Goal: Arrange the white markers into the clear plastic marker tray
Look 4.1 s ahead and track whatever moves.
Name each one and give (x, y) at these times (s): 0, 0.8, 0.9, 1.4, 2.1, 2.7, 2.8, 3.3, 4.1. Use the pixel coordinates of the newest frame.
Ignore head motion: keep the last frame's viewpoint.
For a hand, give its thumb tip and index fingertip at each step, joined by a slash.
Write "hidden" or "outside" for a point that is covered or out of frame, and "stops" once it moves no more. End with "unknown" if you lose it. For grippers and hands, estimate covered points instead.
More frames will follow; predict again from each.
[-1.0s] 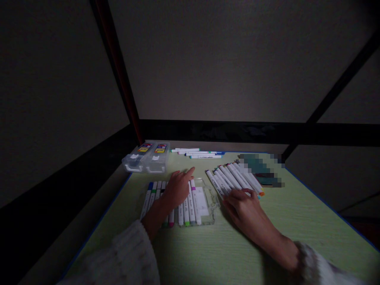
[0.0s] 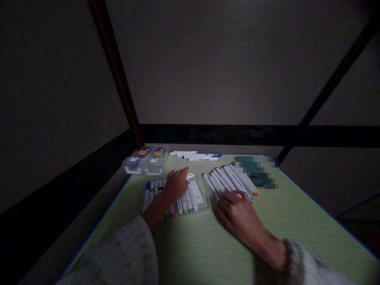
white marker with turquoise cap: (201, 159) (201, 159) (201, 159) (201, 160) (194, 163) (189, 164) (190, 163) (193, 162) (198, 175)
left hand: (184, 180)/(189, 169) (195, 166)/(198, 157) (196, 166)/(198, 157) (192, 165)/(197, 161) (183, 169)/(190, 168) (181, 168)/(184, 166) (182, 165)/(185, 164) (184, 163)/(184, 161) (184, 171)/(182, 168)
right hand: (220, 205)/(221, 211) (215, 210)/(217, 216) (215, 210)/(217, 216) (215, 212)/(217, 217) (214, 215)/(216, 219) (214, 215)/(216, 219) (214, 215)/(216, 220) (214, 214)/(216, 220) (219, 209)/(214, 210)

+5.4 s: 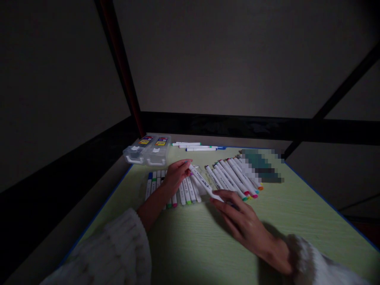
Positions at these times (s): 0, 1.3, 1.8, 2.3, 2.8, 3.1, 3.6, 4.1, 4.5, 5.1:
clear plastic marker tray: (178, 188) (178, 188) (178, 188) (175, 190) (172, 194) stops
white marker with turquoise cap: (204, 183) (202, 187) (202, 184) (202, 183) (201, 184) (200, 185) (196, 186) stops
left hand: (192, 162)/(192, 161) (195, 168)/(195, 165) (184, 171)/(186, 161) (187, 178)/(190, 168) (190, 169)/(190, 165) (197, 170)/(191, 166) (192, 167)/(188, 163) (193, 169)/(190, 164) (193, 168)/(191, 162) (186, 167)/(188, 165)
right hand: (223, 211)/(209, 202) (214, 220)/(202, 211) (219, 212)/(205, 200) (218, 212)/(204, 200) (217, 216)/(203, 205) (213, 220)/(199, 209) (214, 221)/(207, 223) (207, 216)/(212, 221) (205, 214)/(206, 209) (204, 213)/(198, 201)

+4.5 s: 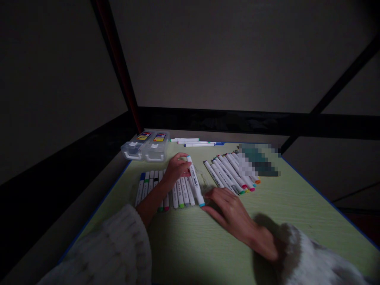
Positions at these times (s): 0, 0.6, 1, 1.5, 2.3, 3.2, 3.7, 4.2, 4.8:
left hand: (192, 163)/(190, 158) (185, 162)/(186, 161) (188, 166)/(189, 164) stops
right hand: (203, 207)/(205, 202) (203, 206)/(197, 195) (202, 206)/(194, 192) (202, 207)/(192, 193) stops

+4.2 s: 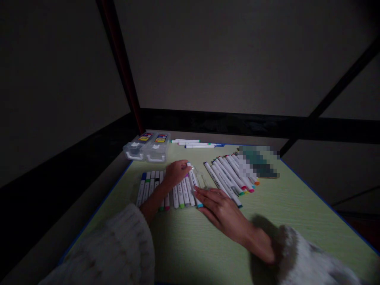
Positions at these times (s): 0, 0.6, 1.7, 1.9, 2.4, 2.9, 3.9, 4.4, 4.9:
white marker with turquoise cap: (194, 185) (195, 186) (199, 179) (203, 180) (207, 180) (209, 179) stops
right hand: (200, 209)/(192, 196) (201, 208)/(192, 196) (206, 206)/(192, 202) (208, 204)/(194, 200) (212, 202)/(200, 196) (216, 201)/(204, 196) (218, 202)/(213, 202) (216, 202)/(213, 205) (205, 216)/(193, 209)

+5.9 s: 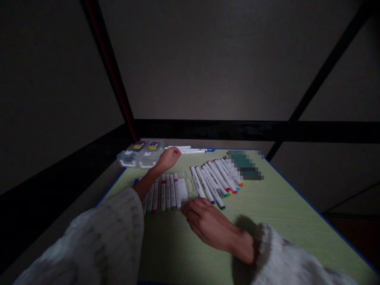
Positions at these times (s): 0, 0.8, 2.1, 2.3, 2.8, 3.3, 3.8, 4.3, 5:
white marker with navy cap: (193, 152) (193, 152) (192, 153) (192, 153) (191, 154) (192, 157) (191, 156) (187, 158) (193, 164)
left hand: (179, 153)/(180, 154) (184, 162)/(183, 151) (185, 163)/(183, 155) (185, 163)/(183, 156) (185, 163)/(182, 158) (184, 163)/(183, 160) (182, 161)/(183, 159) (176, 159)/(176, 158) (178, 169)/(175, 169)

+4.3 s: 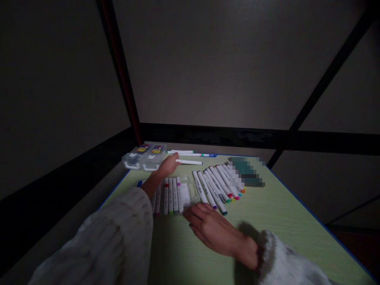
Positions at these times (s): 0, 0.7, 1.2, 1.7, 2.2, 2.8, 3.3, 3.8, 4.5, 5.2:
white marker with navy cap: (189, 162) (193, 168) (191, 174) (190, 178) (189, 180) (188, 184) (188, 184) (186, 183) (184, 184) (184, 186)
left hand: (179, 163)/(179, 162) (182, 172)/(178, 172) (179, 177)/(177, 175) (178, 173)/(177, 175) (177, 170)/(174, 176) (175, 167)/(171, 174) (174, 167)/(171, 175) (173, 166)/(171, 174) (172, 166)/(173, 172) (175, 168)/(172, 167)
right hand: (193, 224)/(183, 219) (192, 224)/(183, 218) (192, 220)/(184, 213) (212, 196)/(204, 188) (212, 195)/(204, 191) (205, 199)/(201, 193) (204, 200)/(200, 198) (201, 203)/(198, 198) (202, 207)/(190, 197) (196, 212)/(187, 204)

